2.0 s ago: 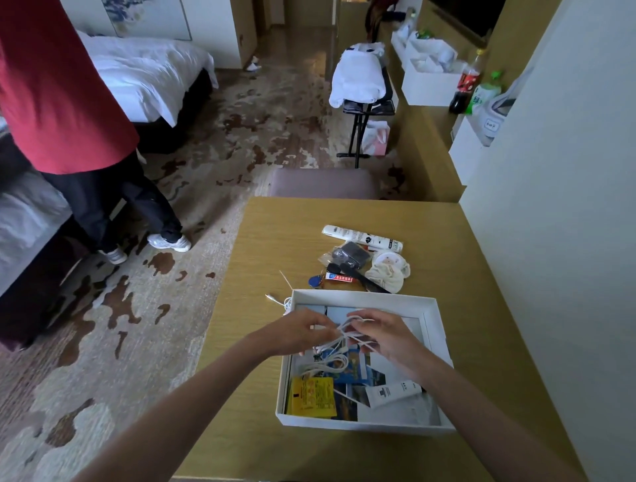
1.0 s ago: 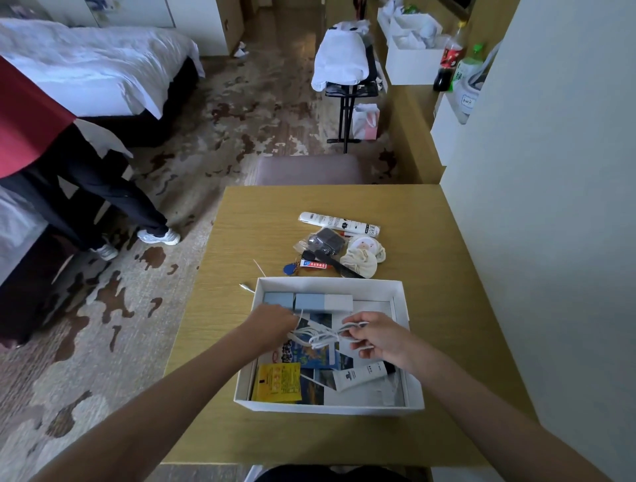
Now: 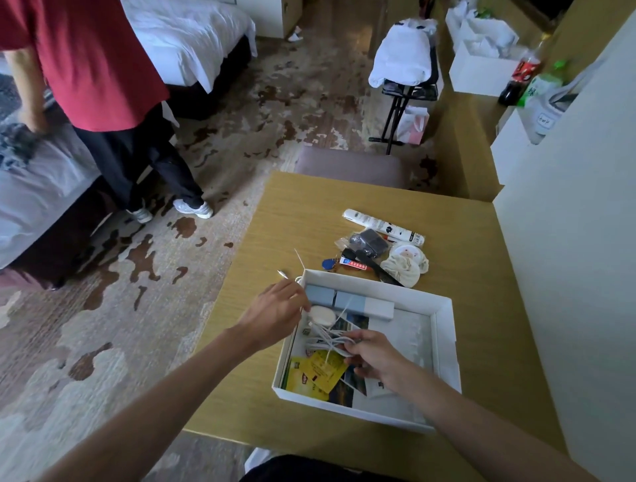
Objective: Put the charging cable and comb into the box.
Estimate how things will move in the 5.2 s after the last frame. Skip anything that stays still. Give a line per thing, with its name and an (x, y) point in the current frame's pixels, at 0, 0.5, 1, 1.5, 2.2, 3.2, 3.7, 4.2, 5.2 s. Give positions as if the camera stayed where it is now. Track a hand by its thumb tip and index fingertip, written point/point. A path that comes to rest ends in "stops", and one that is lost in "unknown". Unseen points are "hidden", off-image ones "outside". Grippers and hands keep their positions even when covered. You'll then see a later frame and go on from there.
coiled white charging cable: (296, 279) (296, 279) (296, 279) (296, 279) (296, 279) (316, 277) (313, 267) (308, 234) (343, 266)
green pen: hidden hidden hidden hidden hidden hidden (353, 288) (351, 273) hidden
left hand: (294, 310)/(305, 308) (301, 306)/(309, 308) (297, 306)/(304, 306) (300, 305)/(300, 299) (298, 299)/(300, 292) (302, 291)/(308, 271) (302, 278)/(305, 271) (304, 249)/(305, 241) (333, 287)/(333, 275)
right hand: (346, 345)/(339, 338) (346, 351)/(342, 345) (352, 355)/(346, 351) (332, 348)/(336, 349) (331, 342)/(335, 328) (345, 259)/(340, 257) (346, 276)/(343, 273) (344, 272)/(351, 269) (361, 335)/(353, 322)

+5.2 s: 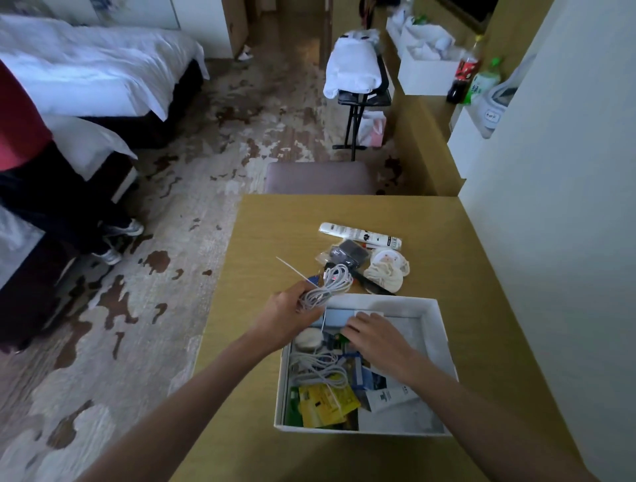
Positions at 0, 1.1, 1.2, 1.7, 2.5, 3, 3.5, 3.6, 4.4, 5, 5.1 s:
coiled white charging cable: (328, 285) (359, 355) (356, 351) stops
thin black pen: (328, 293) (328, 293) (328, 293) (328, 293) (328, 293) (341, 295) (334, 270) (332, 263) (394, 340) (390, 338) (389, 338)
mini toothpaste tube with red cap: (335, 278) (335, 278) (335, 278) (335, 278) (338, 280) (341, 284) (379, 270) (383, 271) (424, 351) (416, 356) (414, 354)
left hand: (321, 308)/(319, 296) (347, 363)/(348, 344) (340, 356)/(344, 330) (334, 317)/(342, 307) (303, 268)/(309, 271) (324, 286)/(330, 282) (324, 273)/(323, 271) (324, 264)/(322, 262) (369, 341)/(367, 337) (372, 333)/(372, 322) (372, 331)/(368, 324)
right hand: (356, 350)/(346, 338) (376, 354)/(375, 353) (374, 352)/(372, 354) (381, 332)/(380, 318) (345, 275)/(339, 269) (342, 276)/(348, 274) (371, 266)/(375, 267) (379, 272)/(381, 276) (423, 353)/(437, 367) (418, 365)/(434, 376) (416, 362)/(432, 372)

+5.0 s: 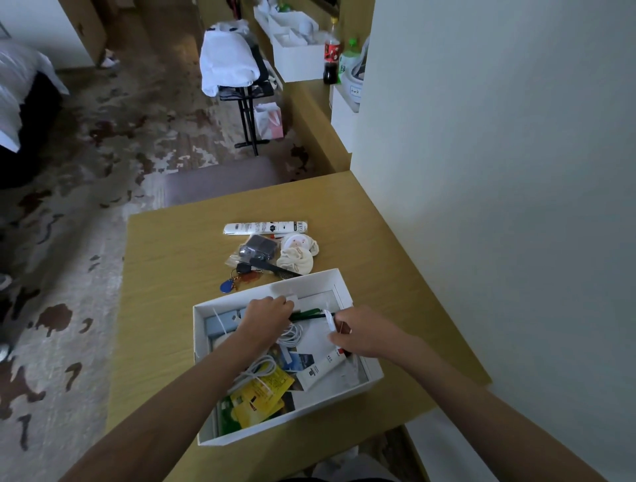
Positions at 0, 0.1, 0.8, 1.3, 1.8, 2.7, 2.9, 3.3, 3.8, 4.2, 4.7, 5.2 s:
black comb: (273, 268) (273, 268) (273, 268) (273, 268) (268, 267) (269, 226) (274, 263) (271, 298) (267, 306) (242, 317) stops
mini toothpaste tube with red cap: (332, 326) (330, 324) (288, 346) (297, 356) stops
keys with blue fob: (236, 282) (236, 282) (236, 282) (236, 282) (240, 277) (207, 253) (195, 266) (200, 297) (222, 316) (296, 330) (311, 341) (311, 341)
left hand: (289, 318)/(287, 308) (288, 316)/(283, 311) (227, 340)/(229, 338) (200, 285)/(203, 285) (232, 278)/(226, 274) (190, 232)/(205, 239) (179, 233)/(191, 243) (195, 272)/(197, 287) (228, 310)/(226, 313) (296, 339)/(310, 314) (302, 316)/(308, 302) (244, 263)/(251, 260)
right hand: (330, 333)/(344, 338) (328, 331)/(342, 335) (294, 344)/(302, 344) (271, 261)/(275, 266) (268, 264)/(271, 264) (272, 218)/(274, 215) (283, 251)/(292, 241) (289, 298)/(286, 295) (281, 307)/(288, 297) (320, 320)/(320, 309) (316, 300)/(315, 293) (293, 249)/(291, 247)

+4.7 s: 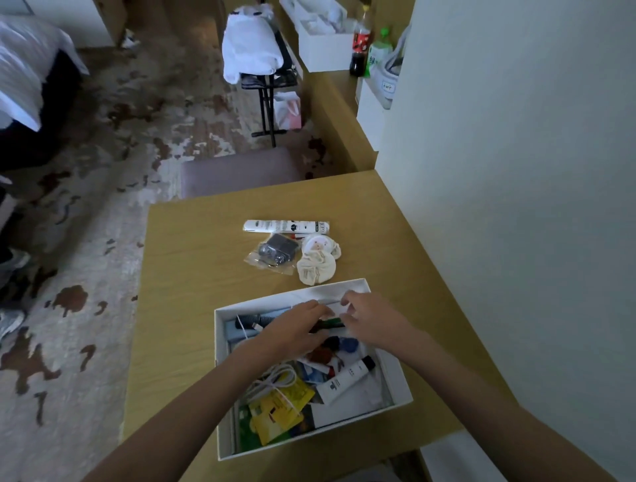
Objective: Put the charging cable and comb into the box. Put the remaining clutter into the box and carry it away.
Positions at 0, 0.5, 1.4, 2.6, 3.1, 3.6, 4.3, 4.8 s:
crumpled cream cloth: (316, 267) (316, 267) (365, 244) (337, 316) (336, 321) (349, 336) stops
round white pouch with bear print: (321, 246) (321, 246) (328, 251) (299, 321) (312, 325) (347, 313) (348, 315) (342, 318)
left hand: (327, 328)/(333, 312) (268, 266)/(275, 264) (319, 247)/(320, 235) (295, 319)/(294, 306) (308, 321)/(305, 304) (344, 306)/(338, 296) (335, 328)/(341, 310) (262, 259)/(268, 254)
right hand: (342, 311)/(341, 303) (318, 254)/(315, 251) (377, 238)/(377, 237) (344, 299)/(351, 296) (343, 321)/(336, 303) (372, 295)/(363, 289) (363, 280)/(360, 279) (305, 259)/(302, 254)

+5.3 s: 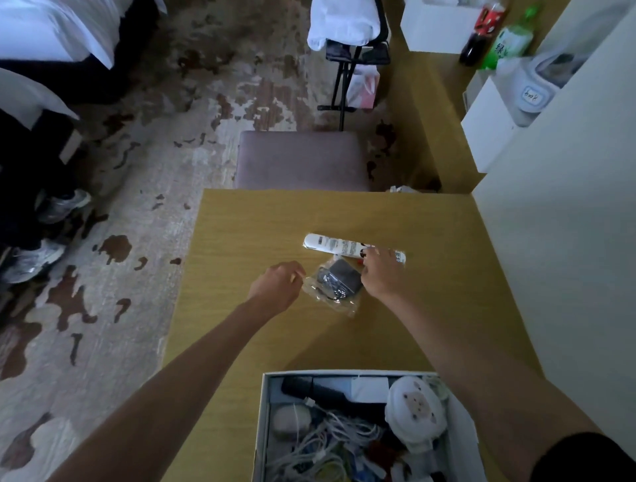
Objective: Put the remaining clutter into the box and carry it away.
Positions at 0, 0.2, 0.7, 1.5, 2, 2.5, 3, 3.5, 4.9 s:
long white printed packet: (353, 248) (350, 248) (367, 239) (389, 293) (347, 403) (344, 389) (358, 394) (343, 411) (381, 425)
dark power adapter in clear bag: (337, 282) (337, 282) (348, 288) (313, 294) (235, 378) (275, 438) (324, 458) (271, 435) (361, 418)
left hand: (297, 275)/(305, 274) (301, 269)/(307, 267) (338, 286)/(357, 260) (324, 310)/(298, 271) (256, 400)/(213, 357) (289, 479)/(258, 411) outside/(318, 431) (287, 479)/(263, 411) (370, 463)/(358, 402)
right hand: (365, 265)/(367, 252) (364, 259)/(364, 235) (390, 256)/(386, 248) (411, 320)/(403, 292) (390, 410)/(378, 399) (369, 404)/(372, 392) (380, 417)/(379, 403) (384, 428)/(359, 412) (433, 434)/(420, 417)

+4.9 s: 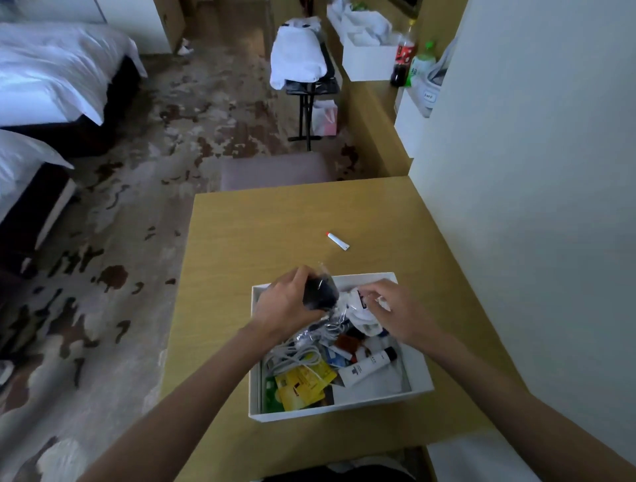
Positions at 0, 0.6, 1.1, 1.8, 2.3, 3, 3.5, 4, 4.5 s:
white cardboard box: (336, 346) (336, 346) (336, 346) (336, 346) (336, 346) (336, 346) (333, 345) (301, 357) (195, 397)
long white printed packet: (338, 308) (323, 313) (315, 309) stops
dark power adapter in clear bag: (320, 295) (366, 360) (350, 360) stops
small white tube with orange-red cap: (338, 241) (338, 241) (338, 241) (332, 232) (325, 227) (311, 327) (328, 340) stops
left hand: (326, 313)/(314, 278) (373, 376)/(365, 339) (313, 260)/(316, 258) (290, 258)/(293, 261) (293, 265)/(299, 272) (258, 301)/(256, 282) (259, 338)/(254, 330) (218, 379)/(213, 363) (97, 474)/(86, 464)
right hand: (368, 295)/(360, 290) (386, 305)/(380, 298) (363, 255)/(358, 255) (334, 242)/(339, 242) (327, 244)/(330, 240) (336, 329)/(324, 325) (398, 329)/(404, 318) (370, 327)/(369, 308) (262, 328)/(258, 315)

